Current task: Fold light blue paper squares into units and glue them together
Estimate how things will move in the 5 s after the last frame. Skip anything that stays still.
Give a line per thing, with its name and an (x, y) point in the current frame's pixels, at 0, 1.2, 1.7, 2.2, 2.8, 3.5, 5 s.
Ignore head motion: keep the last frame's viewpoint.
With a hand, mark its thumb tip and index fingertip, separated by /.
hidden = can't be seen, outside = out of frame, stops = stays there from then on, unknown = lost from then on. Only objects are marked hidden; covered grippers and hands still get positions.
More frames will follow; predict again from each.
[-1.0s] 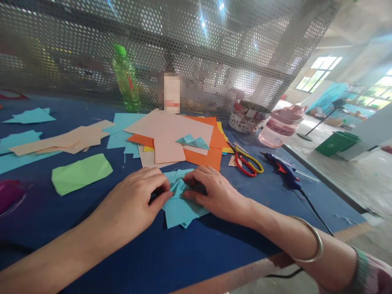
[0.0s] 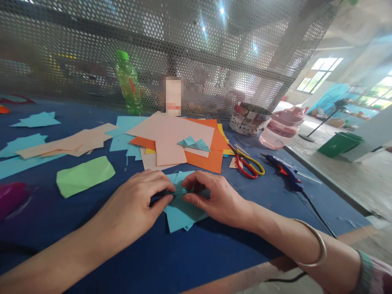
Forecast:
light blue folded paper unit: (179, 193) (182, 185) (182, 184) (182, 184) (182, 183) (182, 189) (178, 185)
left hand: (171, 190)/(174, 195) (181, 186)/(176, 188) (178, 186)/(176, 184) (176, 188)/(173, 190) (177, 187)/(172, 190) (181, 191)/(176, 197) (179, 182)/(171, 187)
right hand: (181, 197)/(182, 190) (188, 186)/(188, 187) (190, 183)/(191, 186) (190, 184)/(191, 186) (190, 184)/(190, 186) (185, 192)/(187, 194) (183, 196)/(188, 197)

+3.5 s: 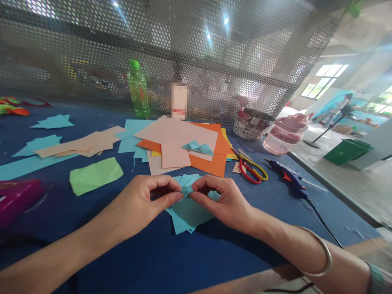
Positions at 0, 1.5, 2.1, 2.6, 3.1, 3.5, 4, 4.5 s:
left hand: (186, 193)/(181, 199) (185, 184)/(177, 189) (190, 190)/(176, 189) (190, 188)/(178, 191) (195, 193)/(184, 193) (191, 203)/(183, 204) (187, 204)/(181, 203) (187, 207)/(166, 214)
right hand: (190, 194)/(192, 197) (188, 199)/(192, 200) (188, 195)/(194, 207) (185, 200)/(193, 206) (187, 199)/(193, 211) stops

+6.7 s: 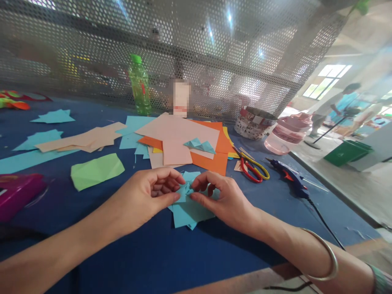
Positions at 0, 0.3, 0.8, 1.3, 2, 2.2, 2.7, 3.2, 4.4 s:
light blue folded paper unit: (185, 191) (185, 192) (186, 193) (187, 194) (187, 194) (188, 194) (189, 193) (187, 194) (188, 199)
left hand: (186, 193)/(184, 188) (183, 194)/(180, 193) (185, 198)/(181, 195) (189, 199)/(184, 196) (191, 198)/(186, 199) (190, 198)/(186, 200) (196, 198)/(182, 195) (192, 199)/(186, 191) (190, 201)/(189, 186)
right hand: (190, 196)/(192, 191) (193, 196)/(193, 192) (195, 194)/(190, 196) (193, 196)/(190, 196) (195, 199)/(189, 199) (196, 198)/(190, 201) (200, 198)/(191, 205) (199, 199)/(188, 208) (181, 208)/(195, 209)

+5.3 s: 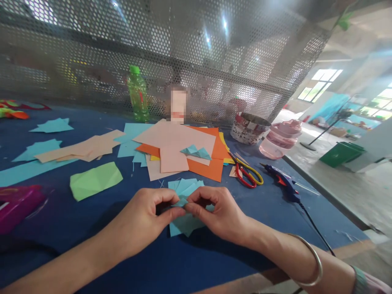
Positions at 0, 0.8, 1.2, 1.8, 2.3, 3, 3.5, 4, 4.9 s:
light blue folded paper unit: (182, 202) (182, 196) (183, 193) (180, 181) (183, 186) (188, 179) (188, 179) (185, 170) (189, 183)
left hand: (184, 206)/(175, 216) (185, 203)/(168, 212) (179, 192)/(175, 202) (169, 183)/(169, 183) (179, 154)/(176, 152) (185, 147)/(184, 141) (184, 147)/(182, 142) unknown
right hand: (185, 205)/(189, 213) (185, 201)/(193, 205) (188, 193)/(194, 199) (196, 189)/(188, 186) (203, 188)/(191, 184) (203, 184)/(192, 178) (204, 184)/(193, 178) (203, 179)/(194, 170) (194, 182)/(197, 187)

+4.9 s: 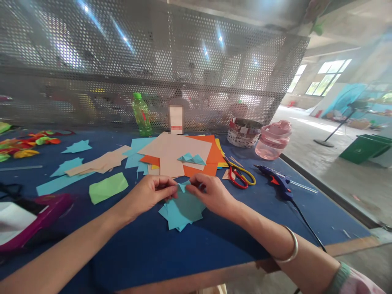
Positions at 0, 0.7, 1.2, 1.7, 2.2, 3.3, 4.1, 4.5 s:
light blue folded paper unit: (182, 187) (182, 191) (183, 187) (186, 176) (185, 183) (181, 192) (181, 198) (181, 198)
joined light blue paper units: (191, 159) (193, 159) (187, 160) (164, 163) (165, 168) (173, 178) (174, 187) (177, 186)
left hand: (184, 189)/(178, 193) (191, 155)/(189, 150) (183, 159)/(182, 153) (157, 164)/(156, 168) (157, 169)/(156, 174) (166, 177)/(163, 183) (177, 188)/(178, 184) (177, 187)/(174, 190)
right hand: (187, 186)/(189, 190) (191, 193)/(187, 197) (193, 187)/(189, 190) (197, 182)/(190, 188) (196, 179)/(193, 182) (186, 191)/(187, 183) (187, 185)/(186, 191) (180, 187)/(181, 193)

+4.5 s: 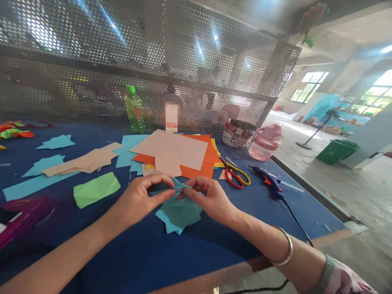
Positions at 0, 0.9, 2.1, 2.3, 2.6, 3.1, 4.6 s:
joined light blue paper units: (175, 188) (171, 184) (158, 180) (158, 177) (161, 178) stops
dark blue hot glue gun: (268, 180) (262, 173) (217, 148) (202, 164) (200, 179) (200, 181) (202, 178)
left hand: (175, 190)/(171, 192) (170, 187)/(165, 190) (158, 179)/(157, 187) (154, 176)/(155, 184) (156, 179)/(157, 185) (158, 180)/(158, 188) (155, 178)/(155, 185)
right hand: (179, 189)/(179, 195) (265, 178)/(274, 189) (209, 158)/(214, 164) (196, 175)/(199, 176) (194, 189)/(197, 190) (194, 191)/(198, 192) (197, 188)/(198, 187)

